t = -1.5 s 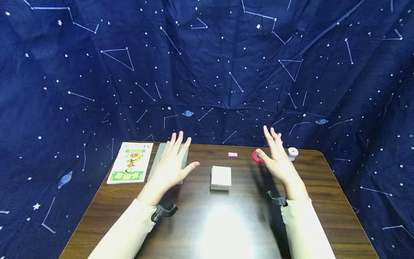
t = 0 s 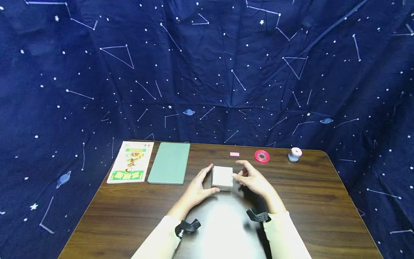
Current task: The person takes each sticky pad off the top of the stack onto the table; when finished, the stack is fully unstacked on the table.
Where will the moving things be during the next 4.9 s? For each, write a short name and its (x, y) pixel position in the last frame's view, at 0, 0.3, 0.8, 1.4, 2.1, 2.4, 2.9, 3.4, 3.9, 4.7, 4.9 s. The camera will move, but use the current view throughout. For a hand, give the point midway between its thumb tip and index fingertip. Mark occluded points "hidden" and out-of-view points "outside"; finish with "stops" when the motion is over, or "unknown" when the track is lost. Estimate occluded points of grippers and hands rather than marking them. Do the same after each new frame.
white square sticky pad: (223, 176) (223, 176) (223, 175) (223, 174) (230, 169) (247, 163) (259, 169) (256, 174) stops
right hand: (226, 168) (221, 171) (221, 175) (221, 172) (228, 164) (244, 158) (256, 164) (252, 169) (251, 170) (251, 168) (250, 165)

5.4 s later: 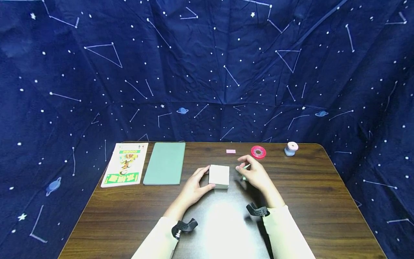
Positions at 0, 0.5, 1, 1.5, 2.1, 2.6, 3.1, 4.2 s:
white square sticky pad: (219, 175) (219, 174) (219, 174) (223, 172) (229, 168) (254, 161) (277, 163) (279, 171)
right hand: (229, 164) (217, 170) (217, 173) (220, 170) (226, 165) (251, 156) (273, 157) (274, 166)

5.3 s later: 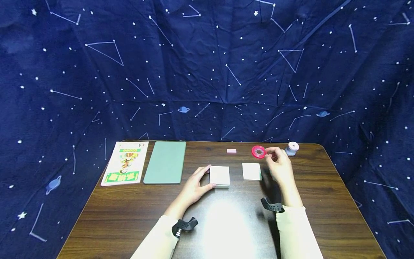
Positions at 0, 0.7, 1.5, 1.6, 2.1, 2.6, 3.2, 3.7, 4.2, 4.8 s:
white square sticky pad: (219, 176) (219, 176) (219, 176) (219, 175) (223, 173) (230, 169) (251, 159) (280, 155) (298, 161) (308, 172)
right hand: (258, 153) (221, 166) (217, 172) (217, 172) (219, 171) (228, 164) (247, 155) (277, 152) (296, 158) (301, 170)

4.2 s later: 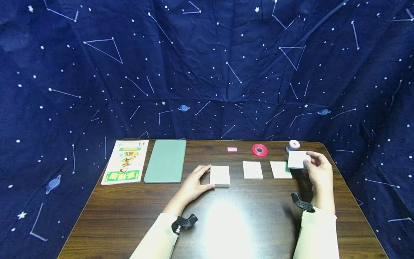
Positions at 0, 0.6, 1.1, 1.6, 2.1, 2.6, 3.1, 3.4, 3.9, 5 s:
white square sticky pad: (299, 160) (309, 170) stops
white square sticky pad: (220, 175) (220, 175) (220, 175) (220, 175) (220, 175) (220, 175) (220, 175) (220, 174) (224, 171) (254, 196)
right hand: (297, 156) (302, 169) (305, 170) (296, 157) (252, 153) (223, 165) (217, 173) (218, 173) (222, 168) (249, 190)

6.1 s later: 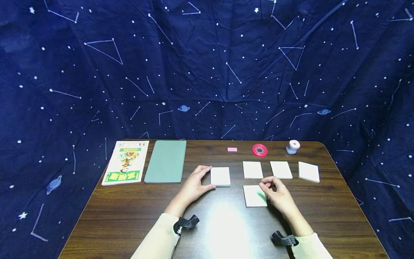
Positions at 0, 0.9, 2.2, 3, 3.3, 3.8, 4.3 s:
white square sticky pad: (220, 176) (220, 176) (220, 176) (221, 176) (221, 177) (222, 178) (240, 172)
right hand: (251, 182) (231, 171) (217, 173) (219, 174) (220, 172) (222, 169) (238, 164)

